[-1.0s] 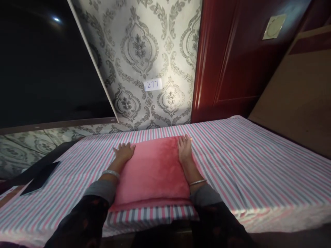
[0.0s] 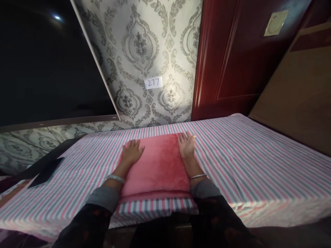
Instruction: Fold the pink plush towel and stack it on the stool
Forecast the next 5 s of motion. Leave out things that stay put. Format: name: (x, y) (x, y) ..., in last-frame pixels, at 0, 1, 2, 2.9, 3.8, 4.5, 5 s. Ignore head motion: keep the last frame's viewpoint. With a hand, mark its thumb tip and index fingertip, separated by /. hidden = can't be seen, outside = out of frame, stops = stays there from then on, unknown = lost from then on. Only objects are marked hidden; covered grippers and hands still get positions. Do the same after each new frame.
pink plush towel: (155, 163) (155, 163) (155, 163) (157, 162) (163, 169) stops
left hand: (143, 146)/(139, 141) (152, 147)/(149, 140) (171, 191)/(170, 171) (118, 194)/(126, 179) (132, 135)/(133, 132) (152, 148)/(149, 141) (152, 147)/(150, 141)
right hand: (196, 136)/(186, 130) (172, 142)/(175, 135) (181, 190)/(179, 170) (202, 188)/(190, 173) (192, 129)/(191, 124) (174, 143)/(175, 138) (181, 150)/(182, 141)

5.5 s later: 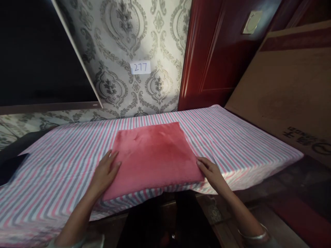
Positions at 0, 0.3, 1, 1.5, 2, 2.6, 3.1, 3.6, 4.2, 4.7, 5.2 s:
left hand: (120, 161)/(119, 152) (112, 179)/(108, 179) (111, 181)/(109, 185) (106, 180)/(103, 186) (116, 180)/(113, 174) (112, 179)/(109, 175) (108, 184)/(109, 179) (114, 183)/(112, 176) (108, 182)/(107, 181) unknown
right hand: (196, 161)/(192, 160) (196, 163)/(194, 160) (192, 171)/(188, 162) (197, 164)/(195, 165) (188, 161)/(186, 157) (191, 158)/(190, 160) (193, 162)/(190, 160) (189, 165)/(185, 159) (196, 160)/(199, 164) (193, 162)/(192, 153) (195, 156)/(196, 163)

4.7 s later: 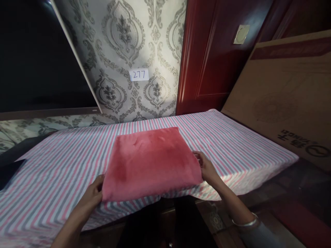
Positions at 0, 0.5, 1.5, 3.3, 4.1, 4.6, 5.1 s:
right hand: (191, 166)/(190, 157) (193, 160)/(194, 167) (189, 167)/(187, 166) (194, 170)/(197, 176) (190, 164)/(192, 168) (184, 141)/(187, 149) (176, 137)/(175, 139)

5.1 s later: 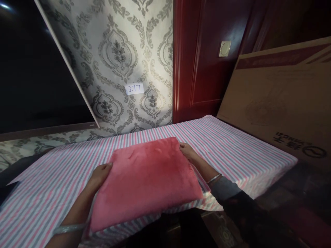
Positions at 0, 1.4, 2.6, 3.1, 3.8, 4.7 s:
left hand: (112, 160)/(113, 168) (122, 151)/(120, 154) (131, 156)/(131, 148) (151, 158)/(149, 150) (125, 153)/(119, 152) (152, 179)/(150, 166)
right hand: (174, 147)/(173, 149) (173, 142)/(172, 145) (173, 137)/(173, 135) (153, 155)/(152, 148) (167, 145)/(169, 141) (159, 146)/(160, 141)

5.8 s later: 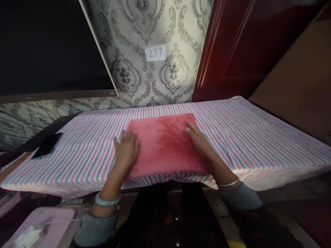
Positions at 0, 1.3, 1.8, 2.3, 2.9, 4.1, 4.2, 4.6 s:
pink plush towel: (164, 144) (164, 144) (164, 144) (164, 144) (164, 144) (162, 144) (162, 144) (162, 116)
left hand: (140, 140)/(140, 133) (176, 124)/(176, 116) (157, 123)/(155, 118) (144, 126)/(140, 119) (163, 161)/(159, 145) (120, 165)/(128, 147) (121, 163)/(129, 147) (112, 115)/(113, 115)
right hand: (186, 127)/(183, 120) (187, 109)/(188, 105) (184, 114)/(183, 111) (182, 112)/(181, 107) (177, 148)/(175, 138) (202, 162)/(199, 147) (201, 161)/(198, 146) (213, 110)/(213, 105)

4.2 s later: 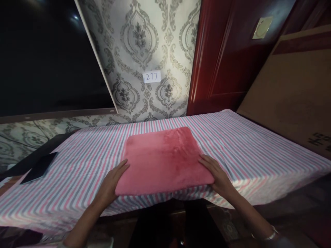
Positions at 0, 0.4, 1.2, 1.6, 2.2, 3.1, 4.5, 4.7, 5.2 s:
pink plush towel: (162, 160) (162, 132) (164, 154) stops
left hand: (121, 183)/(129, 165) (116, 134)/(115, 133) (156, 129)/(154, 123) (160, 139)/(157, 133) (145, 133)/(142, 128) (156, 134)/(151, 132) (140, 147)/(135, 139) (154, 137)/(152, 131) (156, 140)/(154, 134)
right hand: (202, 175)/(198, 160) (207, 126)/(206, 121) (173, 123)/(173, 119) (171, 135)/(172, 131) (172, 129)/(171, 125) (175, 135)/(174, 131) unknown

